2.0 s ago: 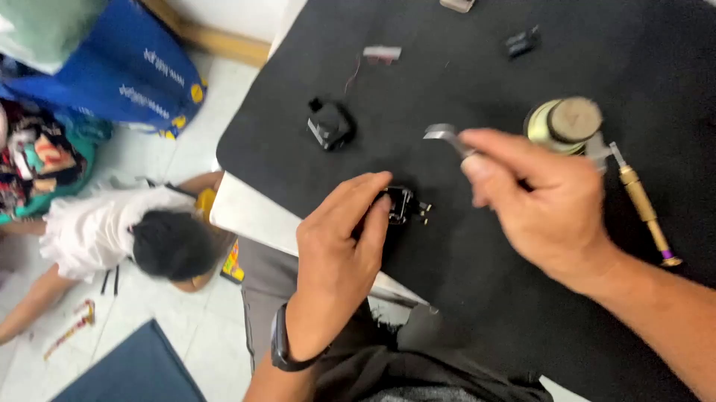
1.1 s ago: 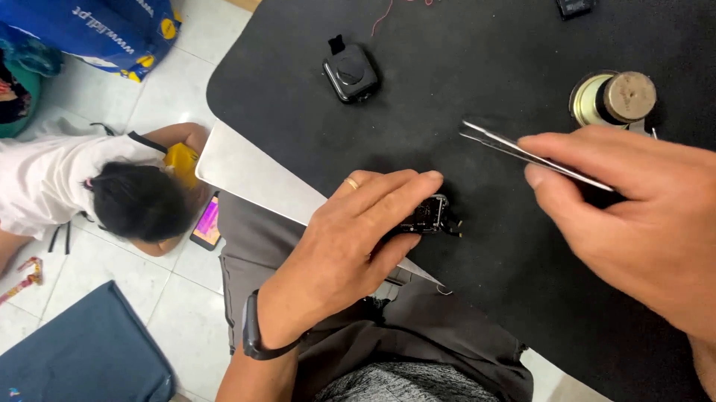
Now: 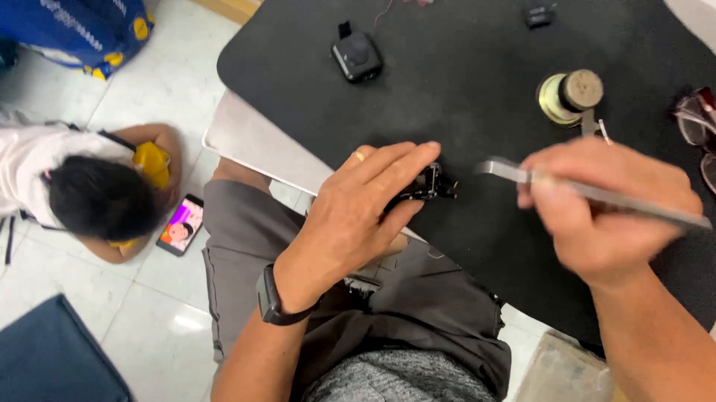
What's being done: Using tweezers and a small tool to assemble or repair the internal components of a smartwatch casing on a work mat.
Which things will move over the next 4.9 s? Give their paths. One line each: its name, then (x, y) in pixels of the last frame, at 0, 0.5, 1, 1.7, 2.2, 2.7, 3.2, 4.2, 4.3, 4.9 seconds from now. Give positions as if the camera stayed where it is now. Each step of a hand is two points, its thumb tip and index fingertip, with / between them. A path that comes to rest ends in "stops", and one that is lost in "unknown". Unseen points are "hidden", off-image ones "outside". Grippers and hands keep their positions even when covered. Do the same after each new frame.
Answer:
metal tweezers: (593, 193) (523, 186) (527, 188) (524, 199) (527, 195) (538, 202) (528, 203) (531, 193) (531, 192) (521, 186)
left hand: (415, 194)/(433, 148) (417, 188)/(427, 152) (413, 189)/(426, 162) (415, 190)/(427, 164) (412, 188)/(422, 161) (401, 187)/(423, 162) (405, 188)/(421, 163) (411, 195)/(420, 152) (413, 192)/(420, 155) (423, 195)/(427, 150)
right hand: (537, 166)/(525, 179) (474, 169)/(474, 181) (477, 169)/(477, 182) (472, 175)/(480, 197) (478, 170)/(481, 189) (484, 180)/(487, 195) (477, 177)/(485, 195) (485, 167)/(489, 193) (484, 168)/(488, 194) (479, 164)/(480, 187)

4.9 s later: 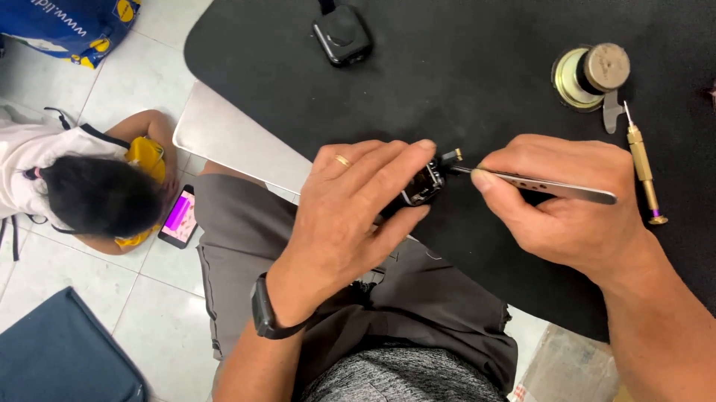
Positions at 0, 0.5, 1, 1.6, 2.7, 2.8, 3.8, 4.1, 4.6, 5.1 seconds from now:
metal tweezers: (535, 185) (540, 186) (595, 195) (546, 186) (541, 181) (539, 180) (534, 184) stops
open black smartwatch casing: (422, 184) (456, 172) (442, 189) (430, 185) stops
left hand: (423, 196)/(425, 147) (455, 201)/(459, 172) (446, 203)/(436, 175) (432, 200)/(425, 179) stops
right hand: (486, 160)/(487, 186) (480, 162)/(484, 183) (522, 163)/(524, 187) (489, 166)/(489, 191) (489, 162)/(493, 189) (488, 160)/(492, 190) (483, 159)/(490, 186) stops

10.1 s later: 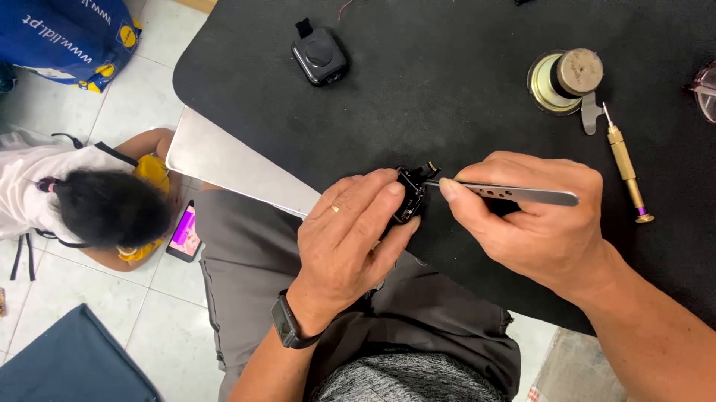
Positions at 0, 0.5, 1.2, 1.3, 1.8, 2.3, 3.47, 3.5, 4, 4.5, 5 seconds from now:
left hand: (411, 210)/(398, 187) (411, 210)/(398, 189) (412, 208)/(397, 188) (411, 211)/(398, 189) (410, 209)/(398, 188) (412, 211)/(399, 187) (406, 208)/(399, 183) (405, 208)/(399, 182) (404, 208)/(401, 183) (412, 213)/(405, 189) (423, 214)/(415, 196)

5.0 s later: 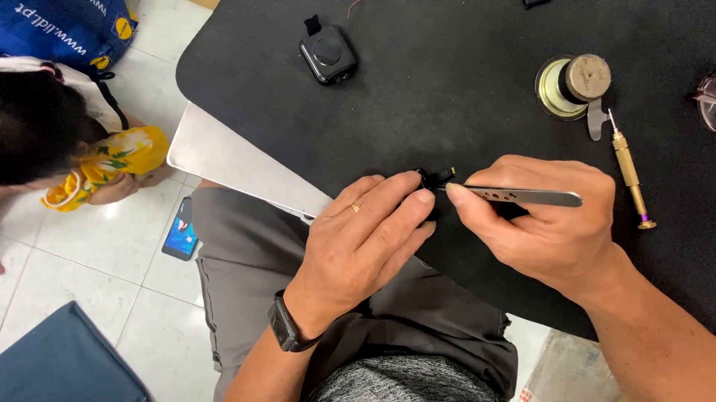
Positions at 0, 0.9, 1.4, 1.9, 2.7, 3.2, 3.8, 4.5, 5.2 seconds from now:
metal tweezers: (508, 194) (531, 182) (508, 101) (497, 117) stops
open black smartwatch casing: (426, 188) (427, 193) (407, 182) (418, 164) (415, 168) (415, 168) (419, 171) stops
gold precision screwdriver: (628, 169) (628, 169) (628, 169) (628, 169) (690, 178) (656, 169) (513, 182) stops
left hand: (430, 216)/(425, 199) (429, 212)/(422, 183) (411, 198)/(403, 144) (421, 183)/(421, 122) (417, 193)/(410, 116) (413, 194)/(416, 111) (413, 185)/(422, 128) (418, 182)/(421, 133) (419, 181)/(422, 133)
right hand: (461, 169)/(477, 200) (483, 162)/(495, 197) (481, 144)/(549, 182) outside outside (639, 155)/(657, 131) (522, 155)/(545, 189) (506, 161)/(531, 182) (502, 168)/(528, 185)

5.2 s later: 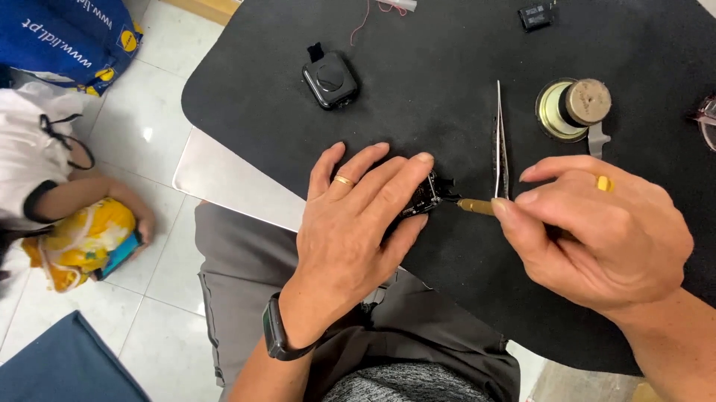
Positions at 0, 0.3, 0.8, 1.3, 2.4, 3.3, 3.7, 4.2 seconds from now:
gold precision screwdriver: (509, 209) (505, 208) (497, 208) (495, 207) (492, 210) (504, 208) (494, 204) (498, 208)
right hand: (503, 193)/(530, 211) (485, 193)/(508, 212) (480, 185)/(507, 203) (480, 190)/(503, 197) (494, 194)/(492, 194) (503, 192)/(499, 181) (489, 183)/(493, 185) (488, 196)/(468, 186)

